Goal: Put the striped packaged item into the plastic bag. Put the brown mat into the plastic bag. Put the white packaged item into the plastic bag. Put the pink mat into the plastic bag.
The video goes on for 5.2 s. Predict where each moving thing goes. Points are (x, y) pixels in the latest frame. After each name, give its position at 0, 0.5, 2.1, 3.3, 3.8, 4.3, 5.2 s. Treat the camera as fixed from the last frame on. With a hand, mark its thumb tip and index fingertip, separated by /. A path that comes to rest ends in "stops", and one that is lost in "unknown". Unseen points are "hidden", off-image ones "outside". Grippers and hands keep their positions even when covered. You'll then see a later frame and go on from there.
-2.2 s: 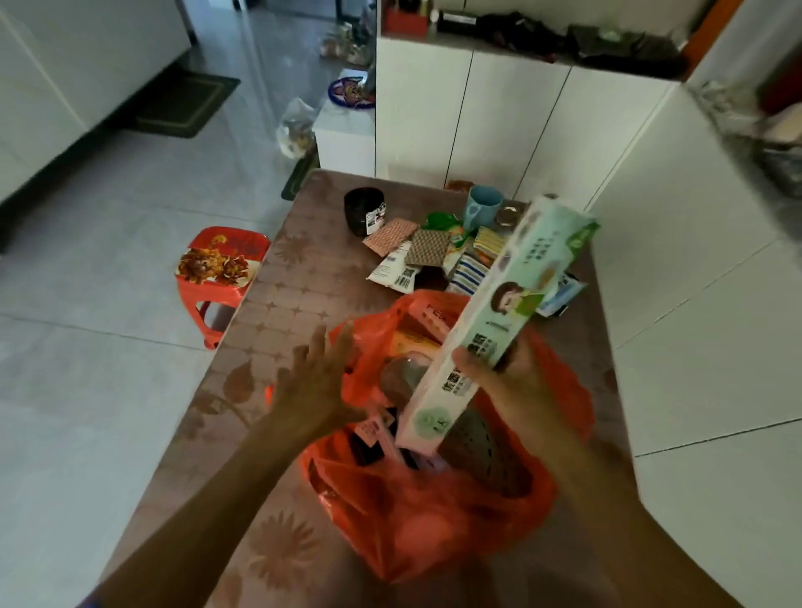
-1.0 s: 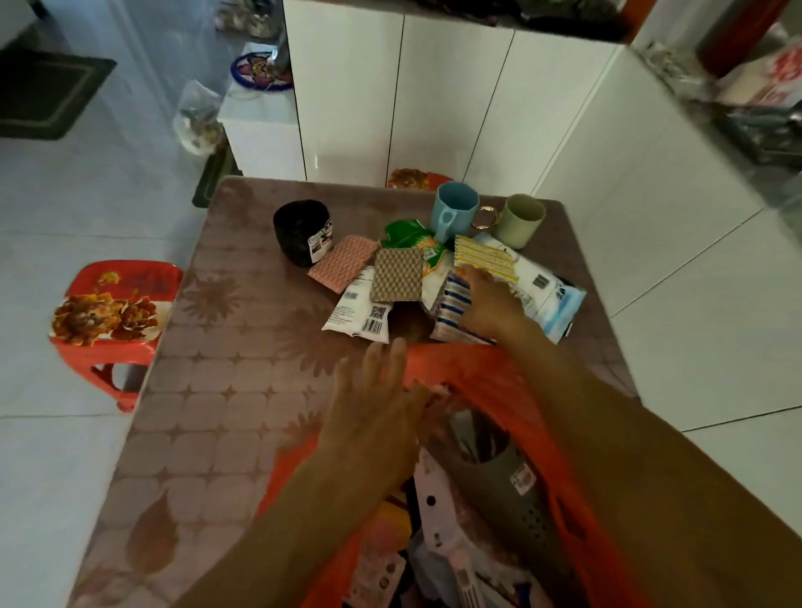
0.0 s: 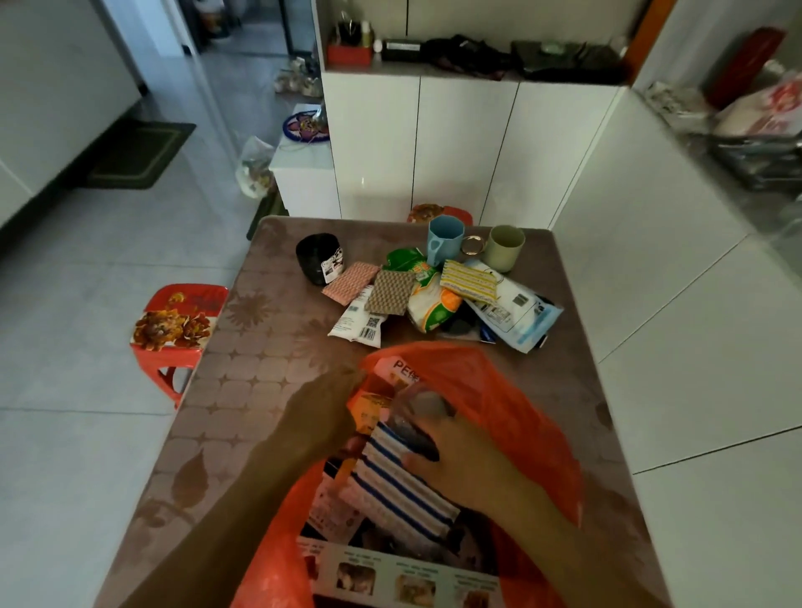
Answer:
red plastic bag: (414, 489) (431, 424) (398, 417) (428, 482) (405, 450) (374, 418) (410, 476)
white packet: (358, 320) (358, 320) (366, 303) (372, 426) (362, 449) stops
pink woven mat: (351, 282) (351, 282) (351, 282) (351, 282) (351, 282) (354, 289) (360, 406)
left hand: (360, 410)/(372, 372) (374, 291)/(372, 284) (350, 296)/(343, 299) (333, 423)/(333, 402) (317, 389)/(328, 372) (327, 397)/(344, 378) (323, 389)/(346, 348)
right hand: (403, 447)/(402, 406) (405, 366)/(398, 341) (389, 315)/(384, 310) (386, 437)/(374, 403) (341, 352)/(322, 349) (352, 308)/(351, 278) (377, 389)/(361, 369)

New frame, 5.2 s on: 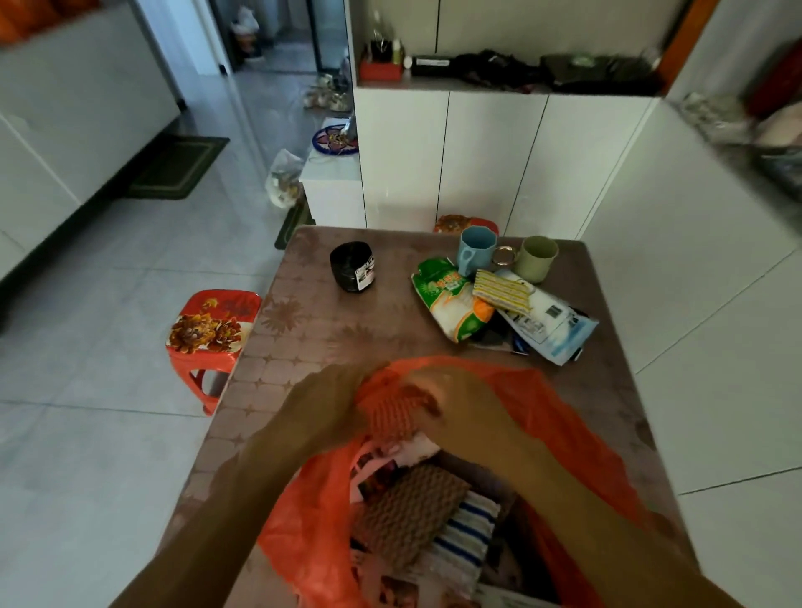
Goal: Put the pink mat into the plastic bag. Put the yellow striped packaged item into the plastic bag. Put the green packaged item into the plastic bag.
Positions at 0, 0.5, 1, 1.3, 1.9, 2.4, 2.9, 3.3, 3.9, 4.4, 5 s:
red plastic bag: (451, 489) (441, 453) (434, 427) (463, 473) (452, 461) (413, 439) (442, 518) (457, 600) (470, 597) (449, 567) (461, 545)
yellow striped pad: (501, 292) (494, 288) (490, 326) (498, 318) (402, 411) stops
green glove packet: (450, 300) (450, 300) (450, 300) (450, 300) (450, 300) (438, 308) (424, 410) (338, 412) stops
right hand: (417, 399)/(400, 379) (496, 316)/(502, 282) (488, 352)/(500, 322) (511, 324)/(516, 320) (432, 318)/(429, 313) (429, 322)/(433, 318) (397, 447)/(398, 410) (491, 504)/(498, 482) (608, 359)/(584, 356) (771, 379)/(719, 377) (683, 394)/(683, 377)

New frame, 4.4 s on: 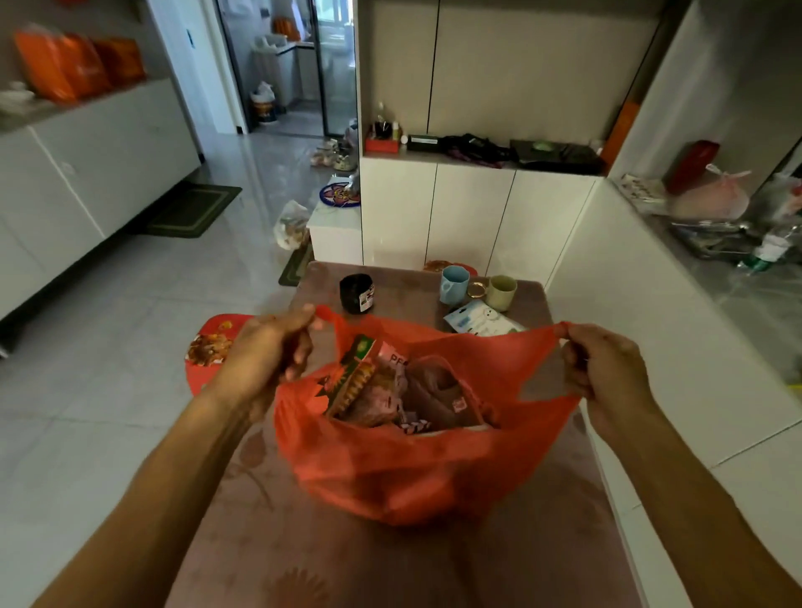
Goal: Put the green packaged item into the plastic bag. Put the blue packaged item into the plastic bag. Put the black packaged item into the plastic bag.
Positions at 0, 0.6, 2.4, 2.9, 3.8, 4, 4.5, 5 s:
red plastic bag: (420, 420) (429, 439) (424, 401) (442, 421) (414, 441) (414, 442) (427, 443) (422, 444)
light blue and white packet: (484, 322) (484, 322) hidden hidden (440, 409) (437, 429) (437, 437) (439, 445)
left hand: (310, 307)/(318, 330) (320, 354)/(319, 366) (450, 370)/(448, 351) (416, 406)/(409, 398) (422, 426)/(418, 399) (410, 445)/(415, 399) (400, 442)/(419, 399) (424, 453)/(428, 390)
right hand: (573, 326)/(554, 327) (555, 351)/(557, 343) unknown

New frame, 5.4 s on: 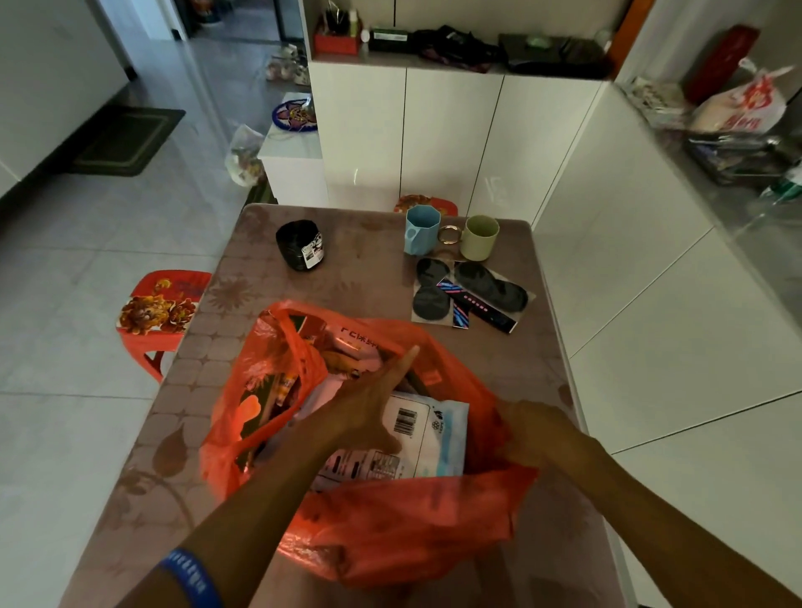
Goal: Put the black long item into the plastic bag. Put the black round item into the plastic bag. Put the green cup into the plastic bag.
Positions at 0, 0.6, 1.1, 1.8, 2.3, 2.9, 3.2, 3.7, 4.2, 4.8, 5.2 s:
red plastic bag: (370, 445) (388, 447) (374, 403) (376, 441) (366, 440) (366, 440) (366, 440) (366, 440) (366, 440) (342, 443) (359, 458)
light blue and white packet: (395, 439) (388, 456) (408, 482) (408, 482) (408, 482) (408, 482) (408, 482) (408, 482) hidden hidden hidden
packaged black eye mask: (489, 295) (489, 295) (489, 289) (367, 355) (399, 434) (414, 427) (416, 428) (410, 430) (360, 446) stops
packaged black eye mask: (439, 292) (439, 292) (439, 292) (439, 292) (439, 292) (438, 287) (441, 286) (394, 348) (384, 415) stops
left hand: (404, 448)/(414, 343) (404, 424)/(416, 381) (395, 350)/(413, 338) (315, 332)/(331, 336) (364, 427)/(369, 381) (371, 413)/(383, 368) (368, 418)/(374, 367) (366, 422)/(373, 379) (247, 419)/(250, 361) (125, 277)/(150, 298) (142, 348)/(151, 340)
right hand: (479, 458)/(482, 437) (559, 355)/(571, 352) (477, 318)/(497, 299) (404, 386)/(398, 370) (413, 291)/(413, 289) (425, 317)/(439, 316) (439, 313)/(441, 314) (426, 387)/(422, 376) (442, 429)/(474, 392) (545, 309)/(528, 302) (539, 374)/(549, 341)

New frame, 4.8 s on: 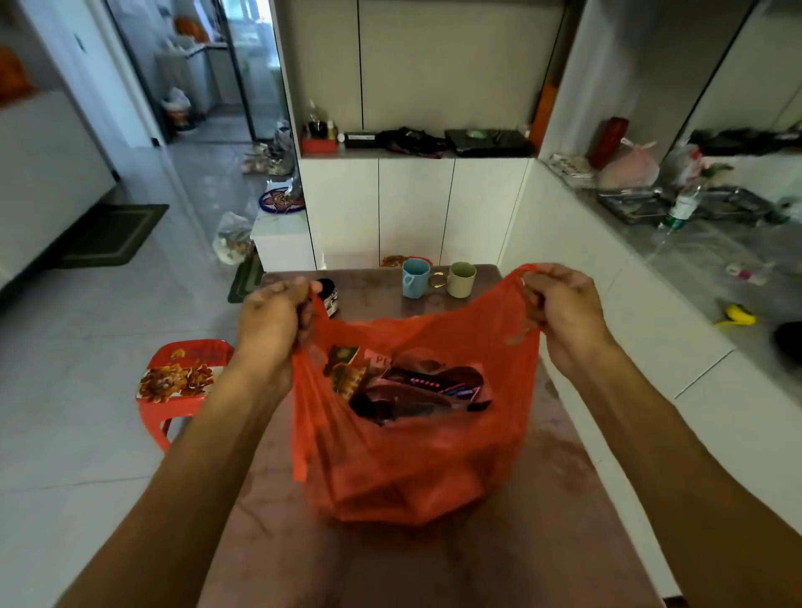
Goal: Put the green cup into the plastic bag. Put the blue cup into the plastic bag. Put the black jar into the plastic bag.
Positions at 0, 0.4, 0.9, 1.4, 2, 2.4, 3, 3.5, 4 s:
red plastic bag: (411, 407) (414, 433) (400, 429) (376, 420) (376, 420) (376, 420) (376, 420) (397, 439) (366, 414)
green cup with gold handle: (461, 280) (461, 280) (461, 280) (461, 280) (463, 275) (457, 296) (426, 307) (391, 388) (382, 380)
left hand: (303, 293)/(322, 302) (296, 342)/(291, 342) (448, 370)/(424, 326) (457, 343)/(425, 306) (434, 282)/(422, 248) (438, 287)/(427, 261) (376, 326)/(387, 304) (400, 371)/(387, 348) (423, 334)/(404, 308)
right hand: (528, 288)/(519, 284) (531, 334)/(533, 317) (488, 391)/(480, 368) (499, 319)/(491, 304) (467, 287)/(462, 262) (466, 295)/(467, 294) (453, 303)/(437, 300) (403, 347)/(393, 338) (422, 288)/(416, 268)

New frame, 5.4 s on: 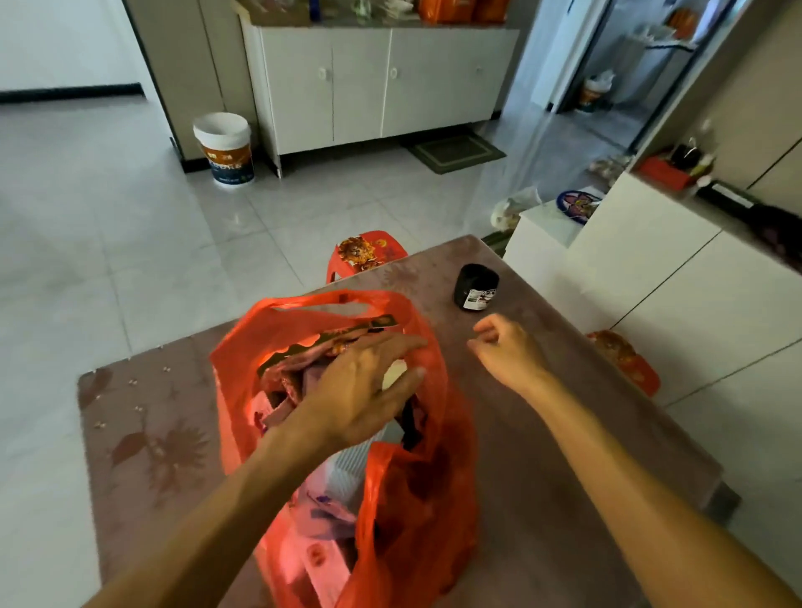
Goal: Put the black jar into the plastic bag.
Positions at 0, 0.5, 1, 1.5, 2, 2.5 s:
red plastic bag: (351, 451) (353, 394) (340, 411) (338, 477) (338, 477) (308, 440)
black jar with white label: (476, 287) (474, 287) (458, 351) (436, 364) (318, 449) (234, 355)
left hand: (424, 364)/(425, 338) (448, 342)/(440, 309) (429, 352)/(432, 324) (258, 401)/(277, 352) (275, 392)/(254, 300) (233, 307)/(244, 311)
right hand: (470, 340)/(474, 327) (469, 295)/(483, 250) (458, 362)/(459, 334) (430, 352)/(460, 328) (300, 417)/(367, 395) (285, 462)/(344, 391)

